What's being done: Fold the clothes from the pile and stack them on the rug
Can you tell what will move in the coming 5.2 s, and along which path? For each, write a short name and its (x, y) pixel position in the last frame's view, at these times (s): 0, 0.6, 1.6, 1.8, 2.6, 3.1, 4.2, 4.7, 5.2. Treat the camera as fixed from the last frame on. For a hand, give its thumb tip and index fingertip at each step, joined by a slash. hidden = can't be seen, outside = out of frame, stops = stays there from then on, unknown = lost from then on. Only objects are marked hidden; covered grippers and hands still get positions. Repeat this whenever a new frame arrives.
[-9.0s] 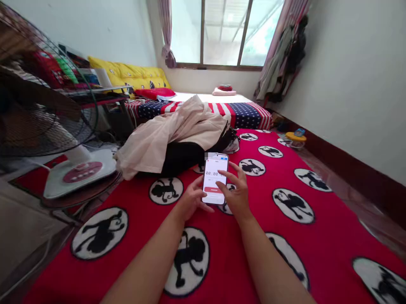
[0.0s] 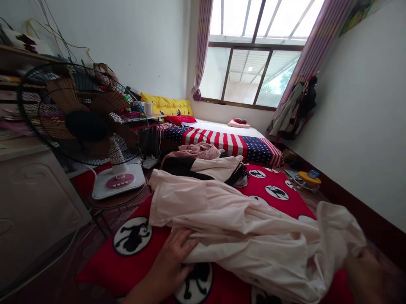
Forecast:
pale pink jacket: (254, 235) (244, 242) (242, 243) (242, 238) (224, 237) (238, 236) (245, 234) (233, 236) (222, 232)
left hand: (186, 270)/(200, 244) (197, 212)/(200, 211) (200, 236)/(209, 240) (195, 248)/(200, 245) (201, 177)/(200, 179) (191, 221)/(199, 223) (217, 236)/(211, 226) unknown
right hand: (336, 242)/(330, 232) (226, 290)/(220, 288) (247, 201)/(242, 195) (272, 193)/(272, 185) (252, 239)/(245, 255) (233, 262)/(222, 251) (221, 223)/(227, 229) (231, 253)/(238, 258) (263, 200)/(268, 201)

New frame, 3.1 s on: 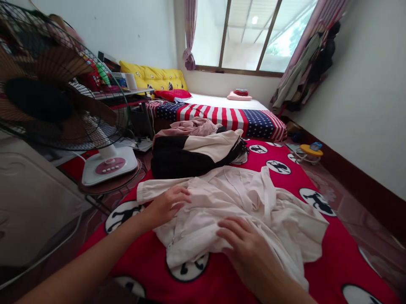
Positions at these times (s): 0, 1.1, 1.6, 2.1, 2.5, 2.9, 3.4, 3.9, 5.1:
pale pink jacket: (235, 215) (241, 216) (226, 217) (219, 209) (221, 213) (233, 216) (229, 222) (233, 224) (217, 227)
left hand: (184, 203)/(193, 204) (210, 220)/(204, 208) unknown
right hand: (229, 242)/(217, 232) (215, 206)/(221, 212) (226, 237)/(234, 241) (263, 175)/(269, 176) (241, 172)/(240, 175) (219, 221)/(220, 221) (221, 216)/(220, 215) (312, 156)/(314, 155) (279, 216)/(267, 209)

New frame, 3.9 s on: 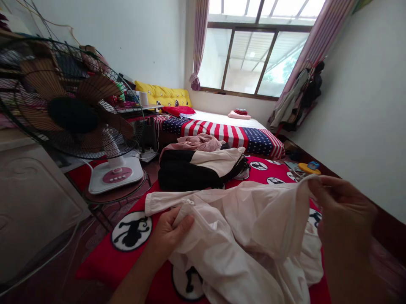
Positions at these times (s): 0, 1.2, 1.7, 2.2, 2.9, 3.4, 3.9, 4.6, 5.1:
pale pink jacket: (241, 236) (223, 242) (203, 237) (218, 223) (221, 238) (220, 236) (231, 232) (241, 236) (238, 230)
left hand: (197, 215)/(198, 219) (172, 208)/(169, 203) unknown
right hand: (308, 177)/(310, 175) (282, 233)/(270, 226) (284, 222)/(284, 220) (320, 178)/(325, 168) (308, 291)/(287, 282) (359, 248)/(360, 253) (262, 262)/(255, 249) (341, 260)/(330, 251) (276, 281)/(274, 263)

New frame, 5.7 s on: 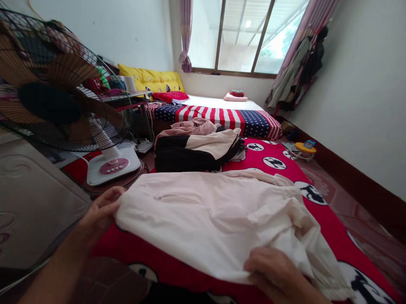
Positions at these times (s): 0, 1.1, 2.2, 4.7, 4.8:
left hand: (125, 200)/(127, 195) (194, 247)/(201, 250) (182, 211)/(181, 215) (187, 182)/(186, 184) (186, 187)/(183, 188)
right hand: (253, 277)/(248, 278) (317, 235)/(313, 233) (283, 195)/(285, 198) unknown

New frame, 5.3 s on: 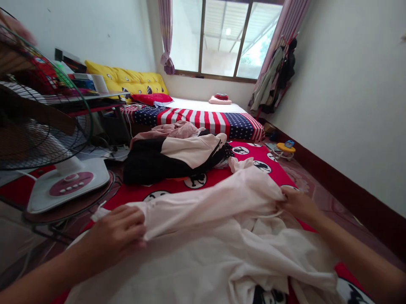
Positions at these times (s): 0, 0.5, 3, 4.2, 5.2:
pale pink jacket: (209, 236) (208, 243) (221, 262) (216, 256) (224, 254)
left hand: (142, 232)/(139, 234) (138, 249)/(149, 233) outside (128, 243)/(140, 240) (137, 248)/(122, 259)
right hand: (280, 198)/(279, 197) (251, 197)/(235, 187) unknown

